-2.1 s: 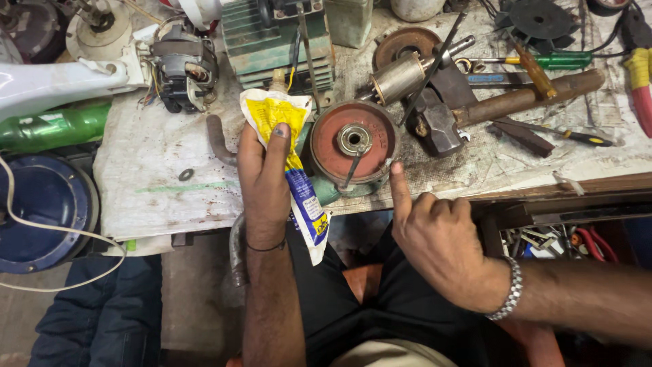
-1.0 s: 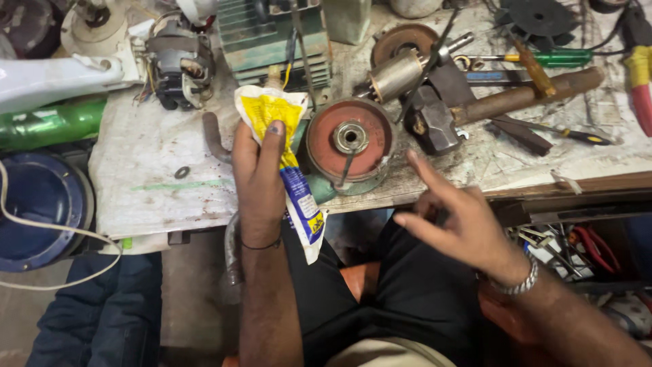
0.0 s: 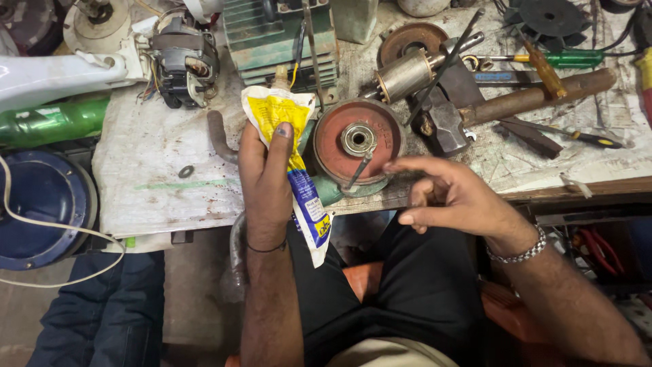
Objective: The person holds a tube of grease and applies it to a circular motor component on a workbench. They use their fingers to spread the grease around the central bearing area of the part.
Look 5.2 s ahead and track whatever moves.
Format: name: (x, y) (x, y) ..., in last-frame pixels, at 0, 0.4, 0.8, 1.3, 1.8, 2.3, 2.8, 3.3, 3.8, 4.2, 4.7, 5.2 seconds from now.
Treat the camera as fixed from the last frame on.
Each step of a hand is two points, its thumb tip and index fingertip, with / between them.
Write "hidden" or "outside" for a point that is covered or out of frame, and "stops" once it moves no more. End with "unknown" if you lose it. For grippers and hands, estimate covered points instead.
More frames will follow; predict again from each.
right hand: (407, 220)/(390, 166) (391, 240)/(390, 162) (392, 232)/(404, 156) (388, 240)/(392, 172) (373, 215)/(398, 134) (360, 207)/(376, 137) (364, 204)/(380, 141) (369, 205)/(390, 135) (360, 213)/(379, 132) (337, 204)/(381, 126) (351, 203)/(387, 125) (342, 205)/(391, 131)

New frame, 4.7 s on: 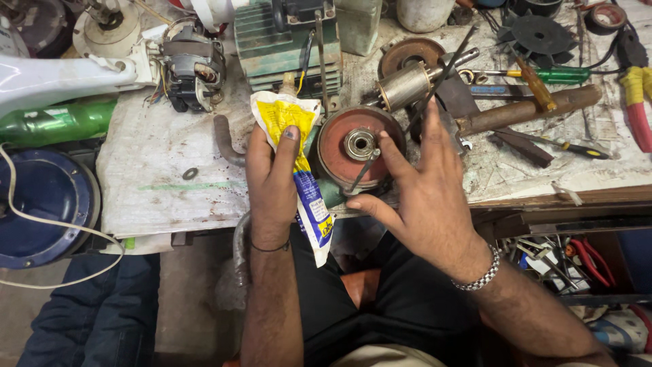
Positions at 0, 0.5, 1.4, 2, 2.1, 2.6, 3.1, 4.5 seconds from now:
right hand: (351, 208)/(386, 134) (342, 210)/(390, 139) (347, 223)/(379, 150) (345, 213)/(379, 137) (347, 210)/(380, 134) (351, 204)/(382, 131) (351, 202)/(382, 127) (332, 204)/(354, 131)

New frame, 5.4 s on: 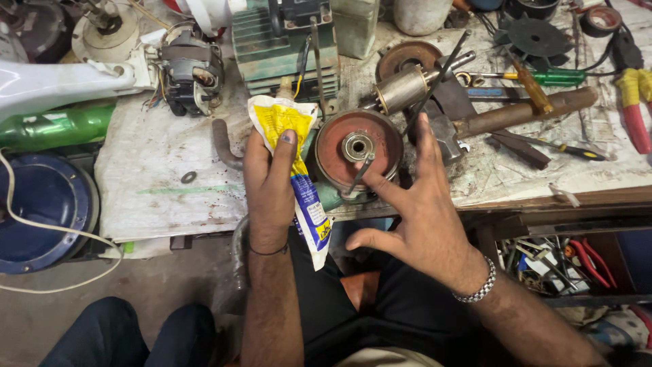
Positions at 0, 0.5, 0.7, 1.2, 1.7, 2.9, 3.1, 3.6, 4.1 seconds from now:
right hand: (351, 247)/(365, 172) (330, 219)/(359, 140) (326, 217)/(357, 137) (330, 212)/(359, 125) (334, 220)/(359, 128) (344, 225)/(354, 122) (343, 225)/(360, 126) (351, 231)/(376, 126) (354, 231)/(382, 132)

